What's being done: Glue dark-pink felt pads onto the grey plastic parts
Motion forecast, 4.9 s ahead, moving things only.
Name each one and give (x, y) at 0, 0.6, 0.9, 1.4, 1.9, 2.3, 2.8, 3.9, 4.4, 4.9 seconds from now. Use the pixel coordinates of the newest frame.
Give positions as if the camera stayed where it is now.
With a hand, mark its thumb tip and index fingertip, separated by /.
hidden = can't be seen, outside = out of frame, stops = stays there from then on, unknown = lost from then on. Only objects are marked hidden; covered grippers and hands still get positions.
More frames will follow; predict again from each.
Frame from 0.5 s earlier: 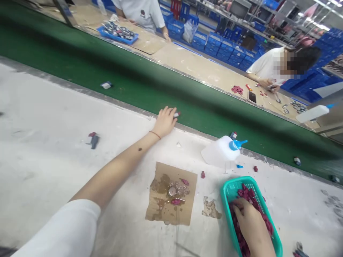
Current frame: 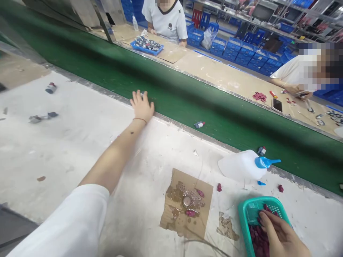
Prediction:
grey and navy plastic part: (141, 95) (153, 107) (174, 168) (171, 184) (175, 196) (178, 199) (183, 200) (201, 132) stops
dark-pink felt pad: hidden (209, 212) (182, 207) (179, 201) (188, 204) (186, 202) (188, 202) (206, 134) stops
left hand: (154, 103)/(148, 92) (155, 106)/(157, 102) (184, 164)/(184, 156) (183, 189)/(188, 176) (182, 199)/(187, 195) (183, 205)/(188, 200) (184, 207)/(186, 201) (205, 214)/(221, 202) unknown

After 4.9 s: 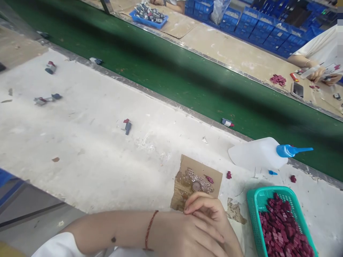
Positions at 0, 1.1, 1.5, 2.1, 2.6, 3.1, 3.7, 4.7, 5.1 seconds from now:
right hand: (192, 210)/(186, 214) (188, 198)/(188, 202) (192, 198)/(191, 192) (190, 204)/(189, 191) (192, 199)/(193, 188) (192, 201)/(190, 190) (190, 211)/(188, 189) (184, 213)/(191, 188) (190, 207)/(190, 186)

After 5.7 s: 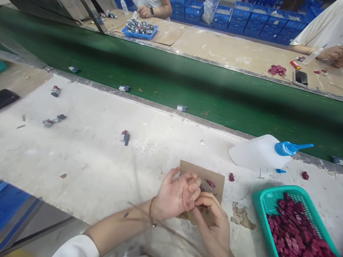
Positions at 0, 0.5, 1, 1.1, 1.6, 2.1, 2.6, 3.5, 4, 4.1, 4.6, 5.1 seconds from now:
grey and navy plastic part: (182, 109) (182, 109) (182, 109) (202, 118) (209, 120) (191, 156) (184, 172) (181, 179) (184, 186) (184, 187) (184, 187) (194, 193)
dark-pink felt pad: hidden hidden hidden hidden hidden (293, 217) (272, 209) (183, 194) (193, 190) (192, 188) (184, 188) (204, 197)
left hand: (184, 167)/(192, 179) (189, 173)/(197, 183) (203, 131)/(207, 127) (199, 123)/(204, 117) (209, 122)/(210, 121) (198, 162)/(190, 152) (190, 178)/(189, 169) (191, 184)/(193, 175) (195, 193)/(194, 184) (195, 195)/(194, 185) (195, 197)/(194, 187) (193, 193)/(195, 190)
right hand: (194, 204)/(193, 208) (194, 207)/(194, 213) (269, 208)/(263, 202) (284, 212)/(278, 206) (286, 211)/(275, 205) (291, 215)/(284, 210) (274, 210)/(270, 208) (201, 196)/(198, 201) (209, 192)/(210, 193) (210, 191)/(210, 192) (203, 192)/(201, 194) (209, 198)/(202, 196)

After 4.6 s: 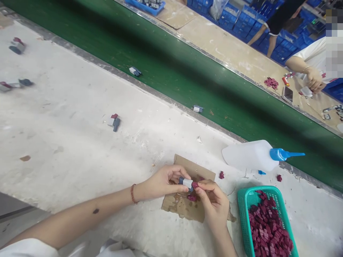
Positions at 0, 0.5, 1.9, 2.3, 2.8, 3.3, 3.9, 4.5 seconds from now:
grey and navy plastic part: (186, 183) (196, 189) (215, 117) stops
grey and navy plastic part: (198, 109) (198, 109) (211, 143) (184, 164) (178, 168) (184, 185) (186, 191) (202, 177)
dark-pink felt pad: (195, 185) (216, 195) (225, 122) stops
dark-pink felt pad: hidden hidden (217, 197) (192, 189) (187, 189) (200, 190) (193, 192) (212, 177)
left hand: (189, 191)/(188, 182) (188, 187)/(188, 185) (208, 146)/(210, 139) (187, 167)/(185, 160) (182, 166)/(184, 166) (189, 186)/(190, 185) (191, 193)/(189, 190) (188, 173)/(188, 172)
right hand: (197, 187)/(195, 189) (203, 194)/(197, 191) (211, 191)/(207, 193) (193, 189)/(188, 194) (190, 189)/(186, 196) (205, 186)/(202, 190) (197, 188)/(193, 193) (249, 203)/(242, 202)

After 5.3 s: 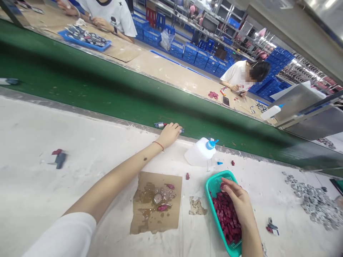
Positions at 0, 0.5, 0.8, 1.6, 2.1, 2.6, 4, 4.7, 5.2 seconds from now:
grey and navy plastic part: (181, 130) (153, 156) (122, 173) (127, 176) (137, 190) (141, 191) (151, 115) (146, 113) (146, 113)
grey and navy plastic part: (8, 81) (8, 81) (8, 81) (8, 81) (8, 81) (8, 81) (8, 81) (121, 111) (134, 163)
dark-pink felt pad: (222, 186) (173, 190) (153, 193) (156, 191) (158, 193) (153, 193) (156, 114) (150, 110) (150, 110)
dark-pink felt pad: hidden hidden hidden hidden hidden hidden hidden (219, 190) (175, 183)
left hand: (179, 132)/(183, 131) (166, 151)/(165, 161) (150, 178)/(151, 178) (149, 189)/(154, 178) (148, 190)/(148, 204) (150, 193)/(148, 206) (148, 118)/(149, 108) (123, 109)/(127, 108) (150, 169)/(149, 163)
right hand: (223, 183)/(219, 180) (178, 190)/(177, 192) (161, 195)/(158, 199) (163, 193)/(160, 198) (165, 195)/(160, 199) (160, 197)/(150, 201) (221, 193)/(214, 190) (220, 188)/(216, 187) (176, 179)/(174, 181)

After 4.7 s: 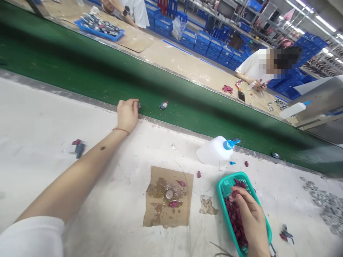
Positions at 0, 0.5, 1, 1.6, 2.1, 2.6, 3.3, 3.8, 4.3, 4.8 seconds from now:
grey and navy plastic part: (138, 106) (153, 164) (149, 175) (150, 178) (152, 186) (159, 185) (163, 188) (164, 193) (167, 186) (157, 111)
dark-pink felt pad: (234, 194) (189, 184) (170, 191) (167, 190) (168, 190) (175, 189) (171, 190) (172, 194) (173, 187) (158, 109)
left hand: (138, 104)/(141, 103) (164, 167)/(163, 161) (161, 177)/(161, 172) (161, 189)/(164, 170) (160, 179)/(158, 190) (161, 187)/(169, 181) (162, 191)/(173, 183) (166, 198)/(172, 194) (166, 189)/(173, 181) (153, 111)/(154, 105)
right hand: (236, 193)/(231, 191) (191, 180)/(187, 181) (171, 189)/(171, 194) (169, 188)/(170, 197) (169, 187)/(170, 198) (178, 179)/(180, 191) (173, 184)/(172, 195) (176, 185)/(174, 202) (182, 184)/(180, 201) (179, 189)/(179, 204)

